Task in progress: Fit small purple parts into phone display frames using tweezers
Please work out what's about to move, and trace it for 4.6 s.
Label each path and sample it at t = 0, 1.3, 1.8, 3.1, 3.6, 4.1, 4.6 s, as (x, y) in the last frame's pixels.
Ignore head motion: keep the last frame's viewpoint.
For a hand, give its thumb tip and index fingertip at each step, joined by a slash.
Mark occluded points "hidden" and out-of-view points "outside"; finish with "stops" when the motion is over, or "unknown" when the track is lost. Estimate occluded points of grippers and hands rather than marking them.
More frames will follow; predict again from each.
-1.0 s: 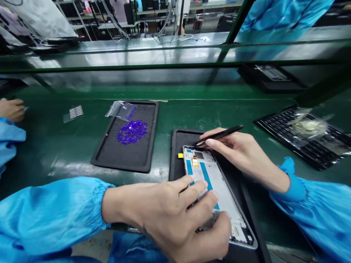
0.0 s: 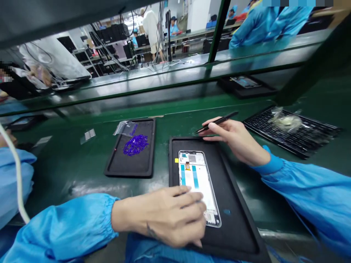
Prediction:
black tweezers: (218, 122) (218, 167) (207, 187) (207, 128) (206, 129) (207, 129) (210, 127)
silver phone display frame: (197, 186) (168, 99) (152, 100) stops
black foam tray: (207, 194) (168, 101) (157, 100) stops
silver phone display frame: (245, 82) (245, 82) (246, 86) (202, 171) (192, 184) stops
black foam tray: (245, 85) (245, 85) (244, 90) (203, 190) (198, 180) stops
left hand: (204, 248)/(200, 220) (170, 108)/(170, 102) (239, 106)/(240, 99) (206, 205)/(199, 194) (179, 188)/(173, 183) (143, 143)/(143, 144) (139, 139)/(141, 144)
right hand: (206, 123)/(203, 126) (211, 171)/(202, 172) (206, 194)/(203, 191) (196, 130)/(194, 130) (196, 130)/(196, 131) stops

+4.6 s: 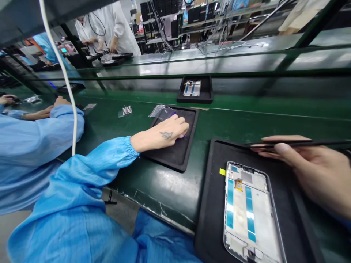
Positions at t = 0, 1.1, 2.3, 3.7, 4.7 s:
black tweezers: (299, 144) hidden (297, 150) (282, 156) (301, 149)
silver phone display frame: (250, 210) (250, 210) (250, 210) (250, 210) (256, 222)
small purple part: hidden hidden hidden (235, 163) (258, 157)
left hand: (178, 130)/(179, 137) (174, 137)/(180, 139) (189, 137)/(191, 139) (232, 163)/(240, 165) outside/(260, 246)

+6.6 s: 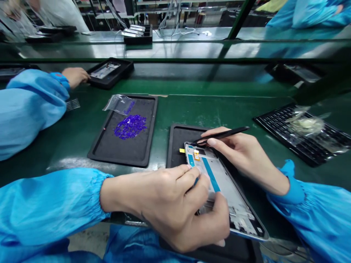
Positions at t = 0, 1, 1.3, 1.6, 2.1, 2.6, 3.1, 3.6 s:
black tweezers: (221, 135) (220, 133) (221, 132) (220, 132) (219, 136) (227, 128) (228, 126) (260, 112)
silver phone display frame: (220, 188) (221, 189) (221, 189) (221, 190) (220, 190) (213, 192) (202, 186) (194, 179)
left hand: (217, 241)/(217, 194) (217, 243)/(216, 195) (215, 241)/(218, 195) (215, 240)/(218, 196) (215, 242)/(217, 197) (210, 247)/(217, 203) (202, 229)/(206, 204) (192, 255)/(175, 235)
right hand: (207, 139)/(200, 141) (206, 136)/(201, 140) (207, 135)/(202, 137) (206, 136)/(201, 139) (206, 138)/(200, 140) (211, 132)/(206, 133) (214, 128)/(208, 129) (247, 109)/(233, 114)

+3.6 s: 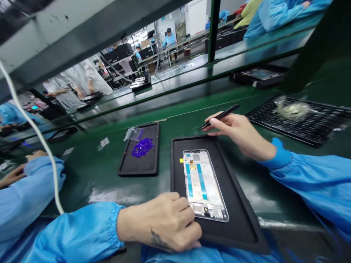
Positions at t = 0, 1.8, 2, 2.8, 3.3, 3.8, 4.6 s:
black tweezers: (219, 117) hidden (208, 196) (207, 119) (196, 127) (197, 126) (204, 124)
silver phone display frame: (203, 184) (149, 108) stops
black foam tray: (211, 191) (152, 109) stops
silver phone display frame: (262, 74) (252, 79) (220, 87) (196, 172) (200, 176) stops
black foam tray: (261, 77) (254, 82) (223, 90) (203, 186) (200, 179) stops
left hand: (203, 245)/(186, 228) (247, 101)/(249, 93) (214, 106)/(215, 101) (186, 243)/(182, 227) (146, 142)/(149, 145) (152, 143)/(152, 148) (185, 151)/(187, 150)
right hand: (207, 118)/(207, 122) (201, 192)/(213, 195) (204, 191)/(200, 184) (196, 122)/(197, 123) (190, 125)/(193, 126) (189, 127)/(192, 127) (194, 126)/(192, 127)

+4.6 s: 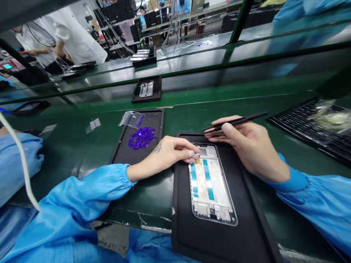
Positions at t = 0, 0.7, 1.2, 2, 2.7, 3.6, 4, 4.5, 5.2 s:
black tweezers: (235, 123) (230, 135) (230, 136) (220, 137) (223, 132) (234, 132) (226, 135) (222, 135) (223, 133)
small purple part: (196, 154) (197, 149) (195, 150) (194, 154) (196, 148) (195, 146) (196, 153) (197, 153) (197, 147)
left hand: (199, 153)/(201, 152) (199, 150)/(198, 148) (196, 152)/(198, 149) (191, 156)/(199, 150) (200, 149)/(200, 148) (202, 149)/(196, 156) (199, 157)/(193, 165) (201, 157)/(194, 164) (204, 148)/(200, 155)
right hand: (220, 123)/(213, 124) (214, 138)/(209, 141) (212, 138)/(209, 142) (206, 140)/(203, 142) (212, 131)/(209, 137) (218, 134)/(212, 132) (211, 139)/(206, 139) (211, 136)/(207, 139) (214, 132)/(208, 136)

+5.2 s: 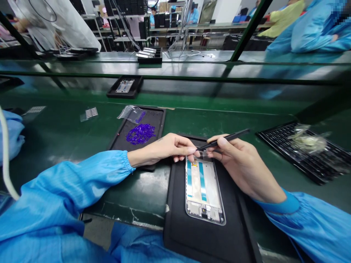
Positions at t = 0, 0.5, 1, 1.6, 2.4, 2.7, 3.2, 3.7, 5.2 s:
black tweezers: (223, 140) (226, 141) (227, 140) (226, 140) (244, 134) (228, 134) (220, 136) (217, 142) (217, 142)
silver phone display frame: (203, 186) (203, 186) (203, 186) (203, 186) (203, 186) (203, 184) (213, 187) stops
small purple part: (197, 149) (195, 153) (196, 150) (195, 149) (208, 141) (202, 142) (196, 147) (193, 150) hidden
left hand: (206, 151)/(199, 157) (204, 157)/(192, 163) (204, 151)/(197, 159) (203, 150)/(196, 159) (207, 155)/(199, 164) (204, 237)/(217, 202) (209, 219)/(219, 203) (211, 223)/(224, 207) (212, 224)/(223, 207)
right hand: (216, 137)/(208, 141) (215, 142)/(208, 142) (215, 140)/(210, 142) (215, 139)/(208, 140) (228, 133)/(220, 135) (215, 132)/(211, 135) (208, 138)/(206, 140) (204, 144)/(201, 145) (204, 144)/(199, 147)

